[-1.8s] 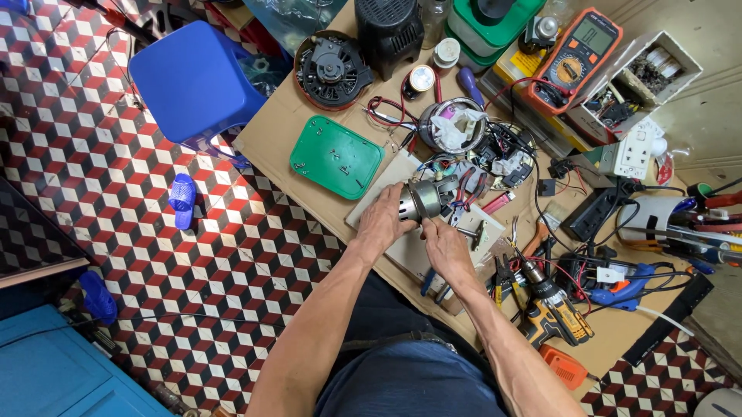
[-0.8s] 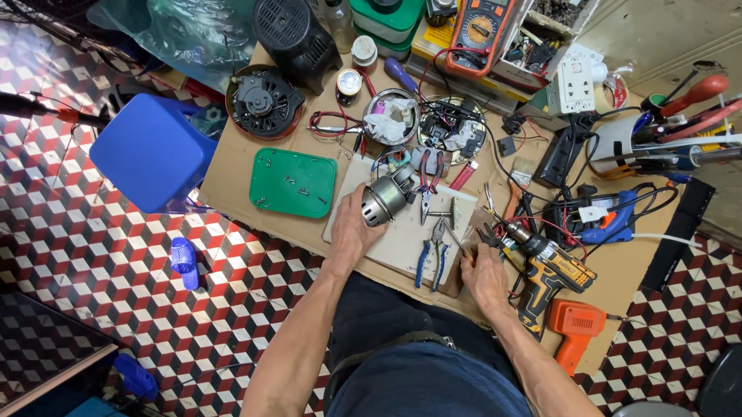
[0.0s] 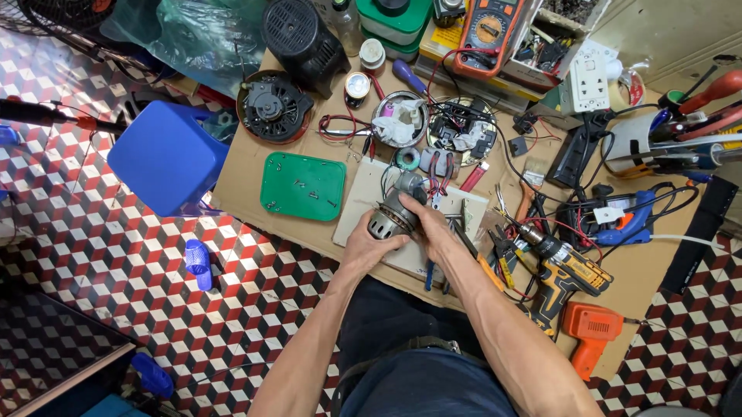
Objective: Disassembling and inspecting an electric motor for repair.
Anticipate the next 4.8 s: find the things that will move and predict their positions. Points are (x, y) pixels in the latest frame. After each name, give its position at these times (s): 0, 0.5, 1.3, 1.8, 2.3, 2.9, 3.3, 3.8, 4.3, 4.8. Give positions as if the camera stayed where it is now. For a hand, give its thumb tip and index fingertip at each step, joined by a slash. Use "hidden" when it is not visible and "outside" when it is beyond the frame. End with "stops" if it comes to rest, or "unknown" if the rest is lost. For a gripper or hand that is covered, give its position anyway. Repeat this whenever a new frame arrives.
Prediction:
grey metal electric motor: (401, 206) (402, 208) (393, 202) (392, 203) (396, 207) (399, 219) (402, 218) (407, 223) (429, 229) (470, 217)
vented metal motor end cap: (386, 225) (389, 227) (385, 225) (384, 225) (389, 228) (385, 238) (393, 238) (394, 242) (421, 245) (467, 228)
left hand: (406, 241)/(380, 214) (410, 239)/(383, 218) (374, 213)/(390, 221) (371, 216)/(390, 223) (383, 219)/(396, 225) (400, 243)/(390, 229) (411, 246)/(383, 229) (413, 249)/(393, 237) (422, 292)/(391, 232) (445, 277)/(435, 264)
right hand: (404, 196)/(400, 207) (409, 198)/(407, 207) (417, 220)/(413, 228) (435, 221)/(432, 227) (458, 230)/(460, 229) (393, 208)/(401, 225) (401, 207)/(407, 215) (410, 207)/(411, 219) (446, 205)/(430, 205) (503, 196)/(456, 197)

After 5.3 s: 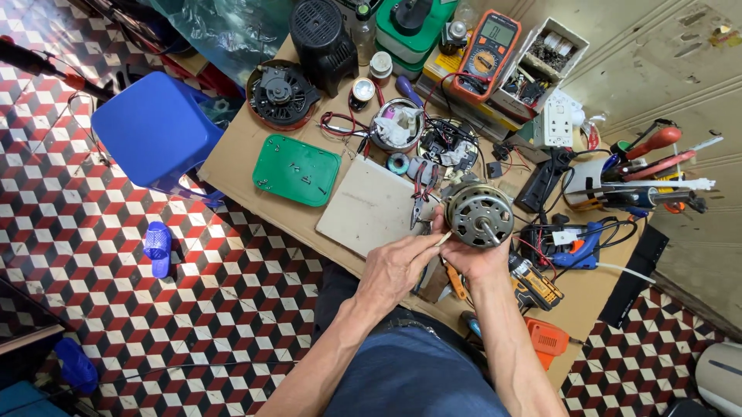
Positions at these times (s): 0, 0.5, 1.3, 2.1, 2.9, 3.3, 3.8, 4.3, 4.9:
grey metal electric motor: (478, 211) (472, 211) (467, 217) (452, 221) (453, 216) (459, 214) (455, 216) (450, 217) (449, 226)
vented metal motor end cap: (481, 220) (473, 222) (461, 232) (440, 239) (430, 244) (440, 243) (437, 241) (433, 244) (439, 247)
left hand: (436, 252)/(440, 235) (432, 244)/(435, 240) (423, 253)/(418, 214) (464, 264)/(422, 212) (451, 268)/(416, 222) (461, 277)/(421, 217) (456, 262)/(418, 220) (458, 274)/(415, 218) (431, 314)/(444, 213)
right hand: (493, 206)/(460, 197) (503, 207)/(457, 197) (502, 200)/(460, 194) (478, 208)/(459, 201) (467, 207)/(459, 201) (478, 203)/(460, 200) (472, 204)/(453, 201) (465, 206)/(447, 203) (467, 204)/(446, 208)

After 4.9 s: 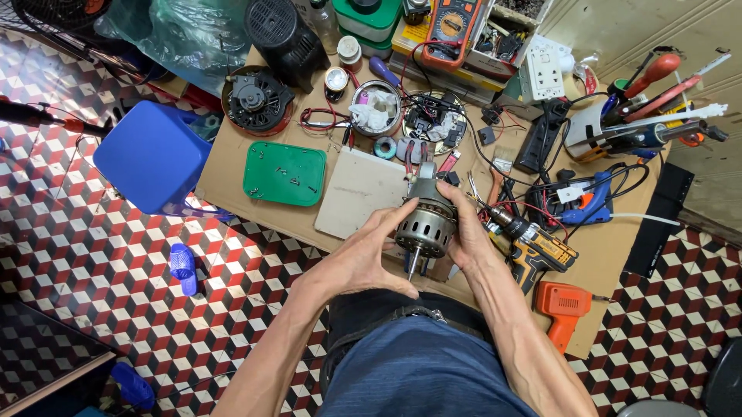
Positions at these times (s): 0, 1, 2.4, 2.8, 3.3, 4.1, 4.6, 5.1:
grey metal electric motor: (430, 208) (423, 200) (428, 201) (427, 204) (465, 202) (470, 205) (471, 205) (428, 210)
vented metal motor end cap: (423, 232) (410, 233) (413, 228) (413, 216) (473, 217) (482, 222) (480, 223) (416, 242)
left hand: (414, 302)/(416, 198) (406, 260)/(398, 254) (368, 249)/(388, 242) (402, 261)/(383, 217) (378, 241)/(378, 230) (380, 245)/(376, 236) (422, 265)/(418, 244) (444, 265)/(395, 214)
right hand: (443, 184)/(426, 191) (436, 189)/(424, 188) (443, 185)/(429, 184) (452, 180)/(428, 183) (477, 192)/(434, 191) (477, 192)/(429, 196) (475, 191)/(430, 192) (451, 204)/(426, 194)

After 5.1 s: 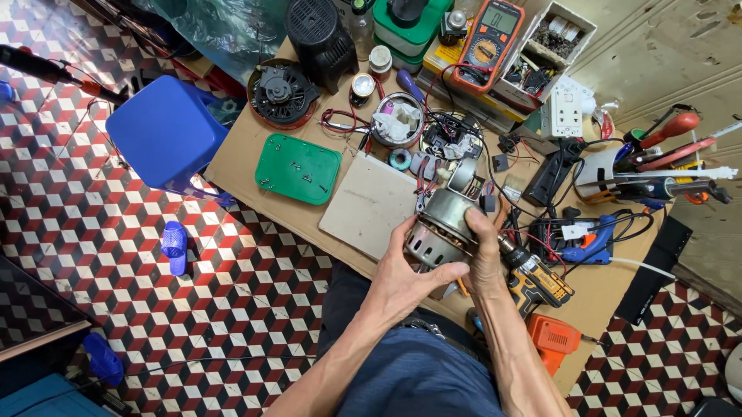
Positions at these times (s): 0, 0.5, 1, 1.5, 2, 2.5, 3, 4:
vented metal motor end cap: (435, 247) (423, 251) (419, 253) (422, 261) (419, 260) (414, 265) stops
left hand: (462, 272)/(416, 216) (449, 271)/(411, 217) (443, 273)/(405, 219) (441, 283)/(409, 228) (439, 280)/(403, 232) (423, 275)/(405, 244) (421, 280)/(403, 243) (424, 286)/(393, 243)
right hand: (474, 213)/(448, 201) (461, 215)/(449, 200) (453, 212)/(442, 203) (470, 205)/(457, 192) (461, 201)/(446, 198) (454, 199)/(446, 198) (455, 198)/(448, 197) (465, 198)/(451, 195)

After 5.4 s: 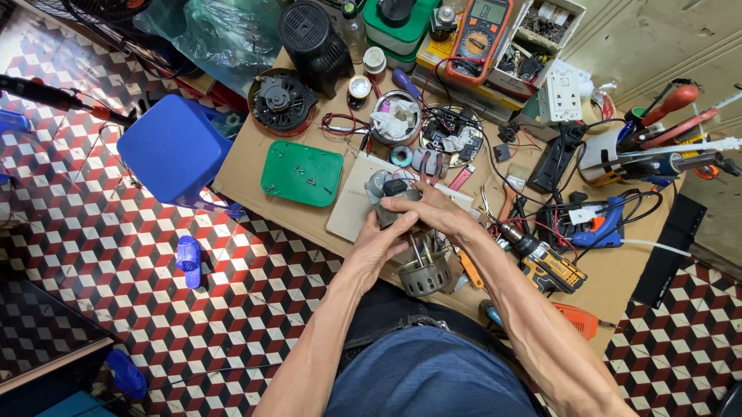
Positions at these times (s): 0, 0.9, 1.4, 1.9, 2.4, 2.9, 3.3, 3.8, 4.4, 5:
grey metal electric motor: (394, 203) (358, 200) (362, 199) (367, 196) stops
vented metal motor end cap: (423, 276) (397, 234) (405, 234) (406, 230) (413, 229) (413, 229) (415, 228) (412, 228) (412, 224) (412, 221)
left hand: (409, 217)/(397, 204) (353, 200)/(359, 197) (361, 195)/(360, 200) (380, 225)/(381, 226) (403, 206)/(405, 214) (405, 210)/(405, 219) (404, 219)/(409, 224) (402, 220)/(405, 223) (400, 217)/(404, 221) (400, 216)/(403, 217)
right hand: (390, 205)/(416, 188) (414, 206)/(422, 202) (388, 247)/(413, 218) (390, 245)/(418, 214) (403, 246)/(427, 207) (402, 243)/(432, 201) (402, 243)/(431, 203) (403, 241)/(424, 207) stops

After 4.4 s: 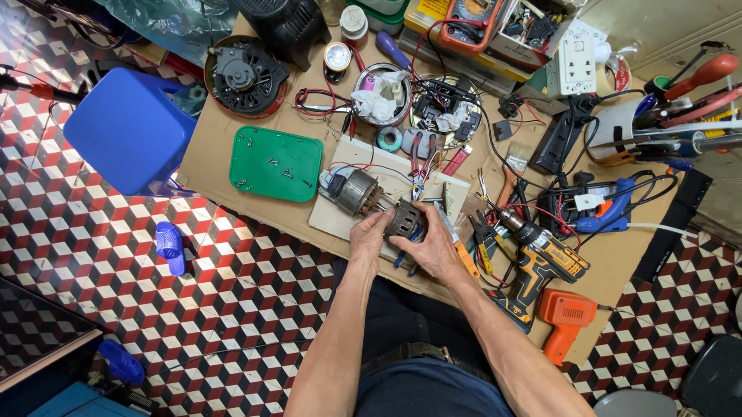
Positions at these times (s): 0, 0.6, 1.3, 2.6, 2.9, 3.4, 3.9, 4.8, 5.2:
vented metal motor end cap: (403, 221) (403, 219) (405, 223) (400, 223) (400, 224) (398, 226) (396, 226) (382, 217) (380, 213)
left hand: (390, 212)/(394, 214) (389, 210)/(394, 210) (392, 213)/(395, 214) (389, 213)/(393, 216) (387, 216)/(391, 216) (378, 227)/(370, 223) (401, 232)/(373, 229) (387, 221)/(359, 223) (380, 218)/(351, 217)
right hand: (391, 242)/(416, 203) (392, 239)/(415, 200) (395, 246)/(415, 203) (399, 245)/(418, 214) (412, 244)/(419, 224) (414, 238)/(416, 237) (410, 242)/(415, 241) (401, 233)/(406, 228) (396, 230)/(404, 241)

